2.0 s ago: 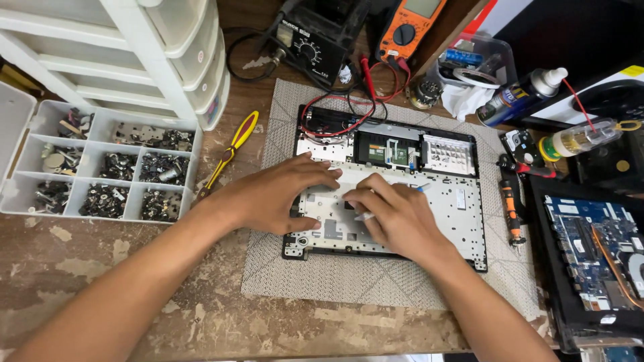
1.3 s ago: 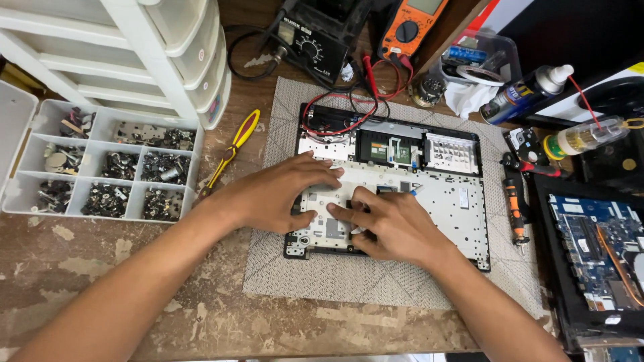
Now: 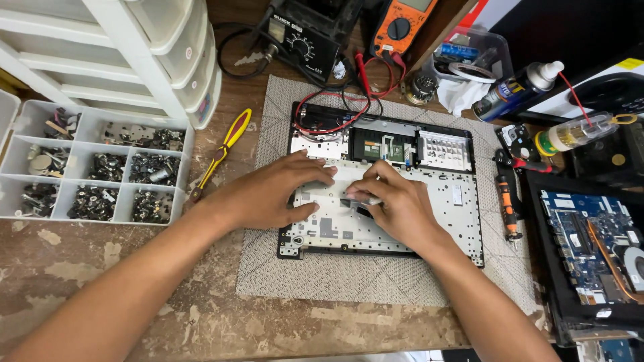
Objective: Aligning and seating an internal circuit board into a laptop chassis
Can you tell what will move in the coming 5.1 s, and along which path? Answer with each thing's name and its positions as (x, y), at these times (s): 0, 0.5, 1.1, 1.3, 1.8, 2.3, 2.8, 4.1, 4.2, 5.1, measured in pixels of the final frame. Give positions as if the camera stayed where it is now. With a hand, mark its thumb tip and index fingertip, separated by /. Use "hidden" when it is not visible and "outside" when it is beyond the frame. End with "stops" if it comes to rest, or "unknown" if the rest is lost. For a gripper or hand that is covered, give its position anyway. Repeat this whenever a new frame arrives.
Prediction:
thin silver hand tool with blue tape: (374, 200) (383, 198) (486, 163) (485, 157) (491, 163) (428, 183) (425, 177) (399, 198) (394, 201) (357, 221)
left hand: (311, 209)/(329, 186) (314, 208)/(331, 186) (322, 210)/(331, 192) (322, 220)/(332, 207) (301, 212)/(320, 213) (297, 219)/(318, 221) (299, 214)/(319, 216) (317, 274)/(339, 218) (307, 278)/(334, 220) (286, 264)/(326, 211)
right hand: (355, 194)/(350, 193) (357, 197)/(353, 199) (454, 150)/(453, 146) (456, 157)/(451, 148) (453, 158)/(454, 149) (407, 190)/(402, 179) (406, 187)/(399, 168) (374, 225)/(365, 219) (365, 230)/(355, 228) (332, 239)/(320, 241)

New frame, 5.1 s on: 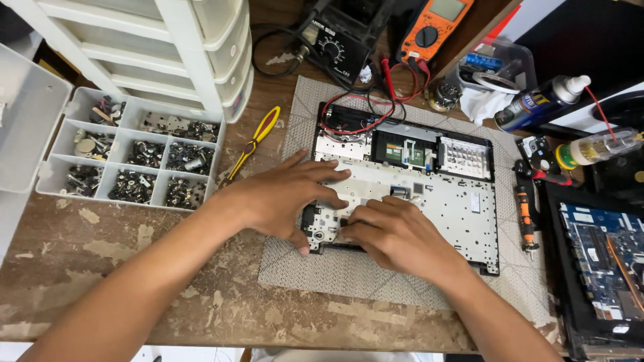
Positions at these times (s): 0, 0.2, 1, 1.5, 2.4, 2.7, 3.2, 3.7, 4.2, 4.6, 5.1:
thin silver hand tool with blue tape: (378, 219) (379, 218) (377, 219) (380, 224) (375, 204) (372, 217) (372, 208) (361, 217) (370, 210) (369, 207) (370, 205)
left hand: (306, 257)/(346, 208) (307, 257)/(345, 209) (306, 261)/(338, 213) (306, 261)/(339, 212) (312, 265)/(349, 200) (317, 267)/(353, 196) (314, 267)/(347, 195) (315, 268)/(347, 192) (315, 272)/(340, 202) (315, 270)/(338, 204) (322, 274)/(339, 200)
right hand: (352, 235)/(341, 236) (350, 235)/(344, 237) (356, 233)/(354, 243) (366, 234)/(357, 242) (353, 229)/(355, 236) (347, 237)/(349, 246) (359, 229)/(350, 238) (339, 239)/(342, 246) (347, 236)/(349, 241) (338, 241)/(345, 240) (339, 238)/(345, 237)

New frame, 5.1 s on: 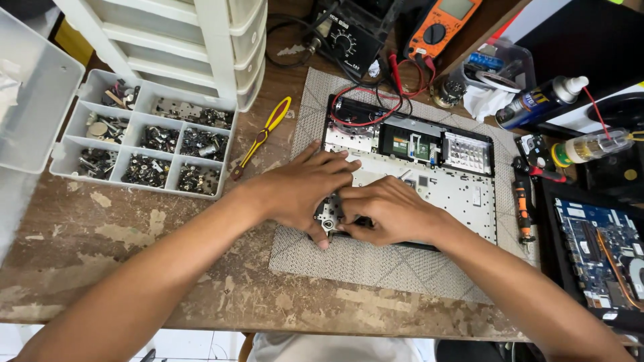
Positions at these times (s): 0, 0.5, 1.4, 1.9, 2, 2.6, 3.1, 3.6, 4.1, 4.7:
thin silver hand tool with blue tape: (379, 194) (387, 193) (489, 155) (488, 158) (486, 158) (486, 157) (470, 177) (394, 208) (385, 204) (379, 191)
left hand: (334, 259)/(349, 189) (337, 261)/(350, 189) (341, 245)/(339, 200) (336, 240)/(350, 198) (338, 240)/(350, 199) (340, 239)/(350, 199) (331, 236)/(353, 198) (328, 234)/(346, 199) (326, 234)/(344, 199) (332, 235)/(350, 194)
right hand: (348, 226)/(354, 225) (358, 223)/(364, 218) (473, 153)/(466, 148) (476, 155)/(467, 153) (462, 155)/(467, 155) (466, 154)/(468, 152) (445, 173)/(432, 162) (376, 221)/(361, 227) (374, 219)/(368, 235) (355, 215)/(352, 225)

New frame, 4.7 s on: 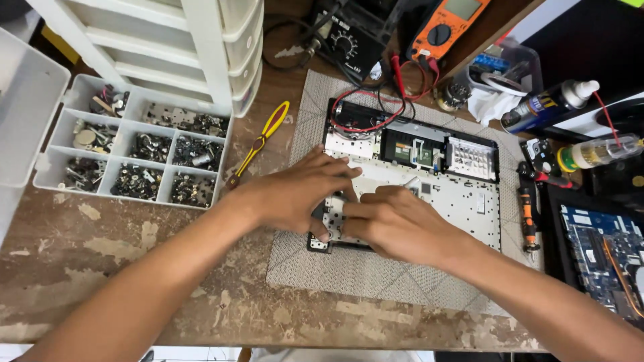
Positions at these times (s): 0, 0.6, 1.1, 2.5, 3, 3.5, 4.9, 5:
thin silver hand tool with blue tape: (382, 201) (383, 203) (386, 206) (397, 224) (497, 175) (495, 170) (409, 227) (408, 227)
left hand: (333, 247)/(352, 203) (331, 246)/(349, 206) (330, 248)/(350, 208) (331, 248)/(349, 208) (326, 250)/(344, 208) (320, 242)/(353, 207) (337, 260)/(351, 207) (339, 263)/(351, 209)
right hand: (358, 225)/(354, 236) (366, 226)/(358, 233) (366, 231)/(340, 240) (375, 226)/(358, 224) (465, 177)/(474, 151) (468, 165)/(482, 161) (394, 237)/(388, 247) (396, 238)/(389, 248)

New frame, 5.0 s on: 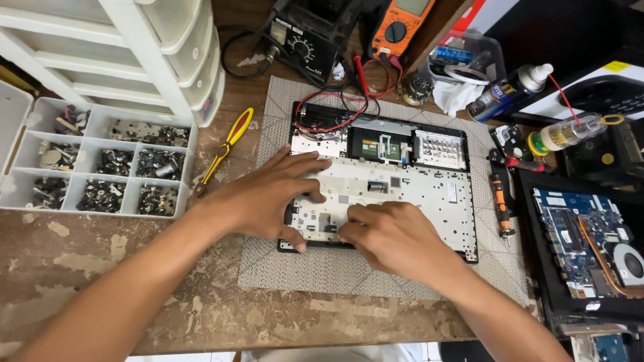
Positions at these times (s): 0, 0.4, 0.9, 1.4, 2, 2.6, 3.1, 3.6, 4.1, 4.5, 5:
thin silver hand tool with blue tape: (374, 221) (370, 208) (367, 206) (378, 218) (367, 201) (374, 217) (380, 225) (377, 224) (403, 213) (459, 166) (455, 164)
left hand: (305, 261)/(317, 208) (305, 260)/(317, 207) (309, 260)/(317, 209) (313, 261)/(317, 207) (310, 258)/(317, 208) (309, 261)/(317, 209) (310, 262)/(318, 209) (309, 262)/(318, 207) (307, 262)/(318, 207) (317, 259)/(328, 210) (313, 261)/(334, 213)
right hand: (363, 233)/(357, 244) (351, 228)/(351, 237) (360, 222)/(356, 236) (370, 233)/(354, 245) (351, 227)/(347, 236) (355, 235)/(348, 244) (361, 235)/(346, 244) (362, 237)/(332, 244) (395, 214)/(367, 209) (447, 161)/(440, 149) (439, 162)/(438, 157)

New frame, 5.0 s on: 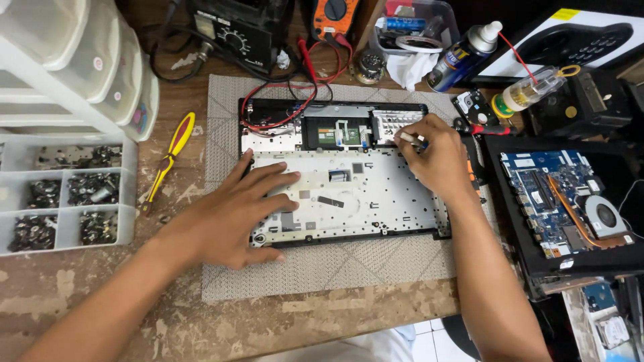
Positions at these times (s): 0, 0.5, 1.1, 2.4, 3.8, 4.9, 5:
laptop top case with silver keyboard plate: (342, 173) (342, 173) (342, 173) (348, 157) stops
thin silver hand tool with blue tape: (418, 141) (368, 203) (341, 226) (346, 200) (345, 201) (344, 191) (343, 189)
left hand: (282, 263)/(298, 210) (282, 262)/(299, 208) (288, 261)/(299, 206) (297, 234)/(295, 218) stops
right hand: (401, 141)/(400, 136) (355, 206)/(341, 207) (324, 228)/(304, 237) (344, 208)/(333, 218) (332, 217)/(322, 227) (310, 218)/(314, 220) (308, 219)/(315, 219)

